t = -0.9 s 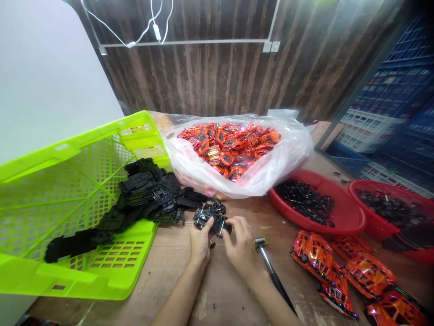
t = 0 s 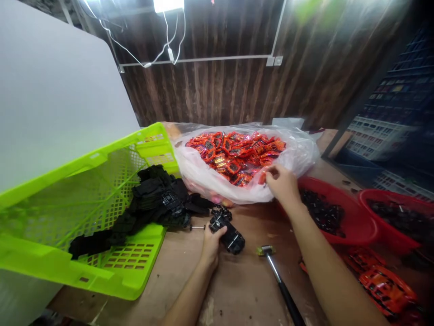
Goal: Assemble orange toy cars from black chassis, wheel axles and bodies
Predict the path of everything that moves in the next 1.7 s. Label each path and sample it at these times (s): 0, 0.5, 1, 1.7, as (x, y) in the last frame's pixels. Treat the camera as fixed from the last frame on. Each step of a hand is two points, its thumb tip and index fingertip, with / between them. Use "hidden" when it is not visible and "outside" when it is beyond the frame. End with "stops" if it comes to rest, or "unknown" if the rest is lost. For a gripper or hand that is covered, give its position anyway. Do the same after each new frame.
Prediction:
black toy car chassis: (227, 234) (225, 232) (239, 240) (237, 250)
orange toy car body: (264, 176) (236, 304) (263, 263) (243, 244)
left hand: (226, 228)/(219, 222) (225, 228)/(214, 219) (239, 239)/(231, 225) (246, 245)/(242, 234)
right hand: (270, 176)/(267, 176) (236, 299)/(231, 284) (255, 272)/(265, 253) (244, 252)/(251, 238)

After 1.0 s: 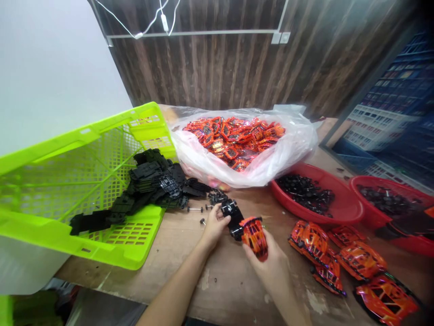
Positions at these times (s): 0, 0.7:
black toy car chassis: (233, 218) (231, 227)
orange toy car body: (254, 237) (237, 222)
left hand: (233, 217)/(225, 205) (239, 222)/(236, 213)
right hand: (246, 245)/(257, 229) (237, 229)/(244, 217)

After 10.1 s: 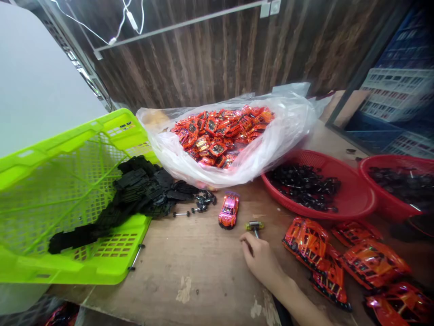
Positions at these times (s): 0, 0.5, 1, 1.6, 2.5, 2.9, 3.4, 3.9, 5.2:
black toy car chassis: (227, 224) (227, 224) (227, 224) (225, 235) (221, 256) (224, 251) (217, 247) (219, 249) hidden
orange toy car body: (229, 210) (229, 210) (229, 210) (226, 210) (224, 251) (220, 261) (220, 244) (221, 246) (234, 263)
right hand: (247, 244)/(240, 245) (225, 185)/(225, 169) (231, 190)/(230, 189) (219, 225)/(228, 204) (229, 262)/(222, 260) (222, 257)/(223, 246) (225, 255)/(222, 247) (225, 253)/(223, 250) (239, 272)/(226, 256)

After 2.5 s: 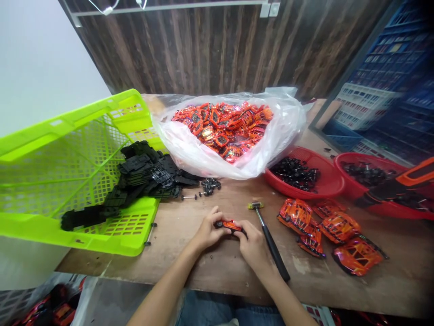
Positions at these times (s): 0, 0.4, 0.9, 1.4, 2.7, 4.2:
black toy car chassis: (229, 229) (231, 225) (224, 223) (226, 225) hidden (232, 241)
orange toy car body: (231, 225) (228, 234) (226, 221) (228, 222) (244, 230) (232, 236)
left hand: (233, 230)/(229, 226) (226, 212)/(222, 214) (222, 217)/(220, 212) (225, 216)/(224, 214) (235, 234)/(248, 222) (218, 239)/(233, 230)
right hand: (238, 231)/(233, 230) (234, 226)/(234, 218) (235, 226)/(231, 220) (234, 225)/(232, 223) (253, 233)/(244, 220) (235, 239)/(231, 230)

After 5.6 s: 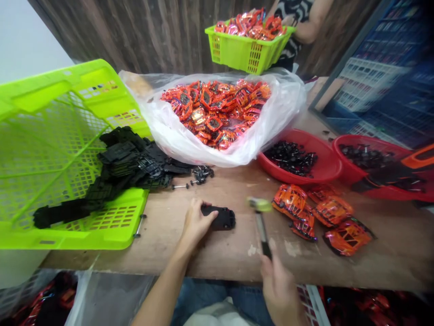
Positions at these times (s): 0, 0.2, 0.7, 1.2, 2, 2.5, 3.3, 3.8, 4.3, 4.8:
orange toy car body: hidden hidden (211, 205) (233, 219) (214, 228) (248, 218) (315, 199) hidden hidden hidden
small mallet with black handle: (263, 235) (260, 235) (256, 220) (260, 224) stops
black toy car chassis: hidden hidden hidden hidden hidden hidden (159, 186) (163, 215) (219, 196) (220, 191)
left hand: (213, 213)/(210, 208) (212, 211)/(209, 207) (212, 215)/(216, 190) (220, 227)/(234, 214) (204, 238)/(214, 227) (151, 202)/(145, 198) (156, 191)/(154, 185) (160, 220)/(156, 223) (214, 201)/(217, 187) (219, 190)/(219, 177)
right hand: (263, 259)/(257, 258) (257, 257)/(251, 258) (255, 231)/(255, 220) (238, 223)/(233, 214) (223, 241)/(217, 222) unknown

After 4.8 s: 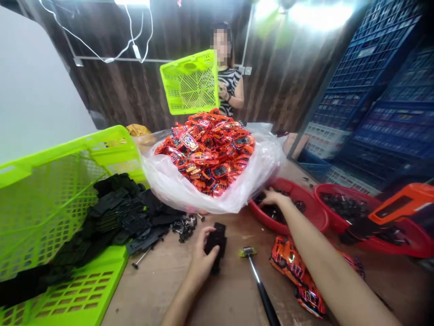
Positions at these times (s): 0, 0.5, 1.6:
black toy car chassis: (216, 246) (216, 235) hidden
round red basket for wheel axles: (288, 206) (290, 202) (292, 196)
left hand: (216, 246)/(216, 229) (269, 214)/(274, 204) (258, 193)/(260, 176)
right hand: (257, 207)/(261, 189) (276, 194)/(289, 191) (309, 203)/(317, 196)

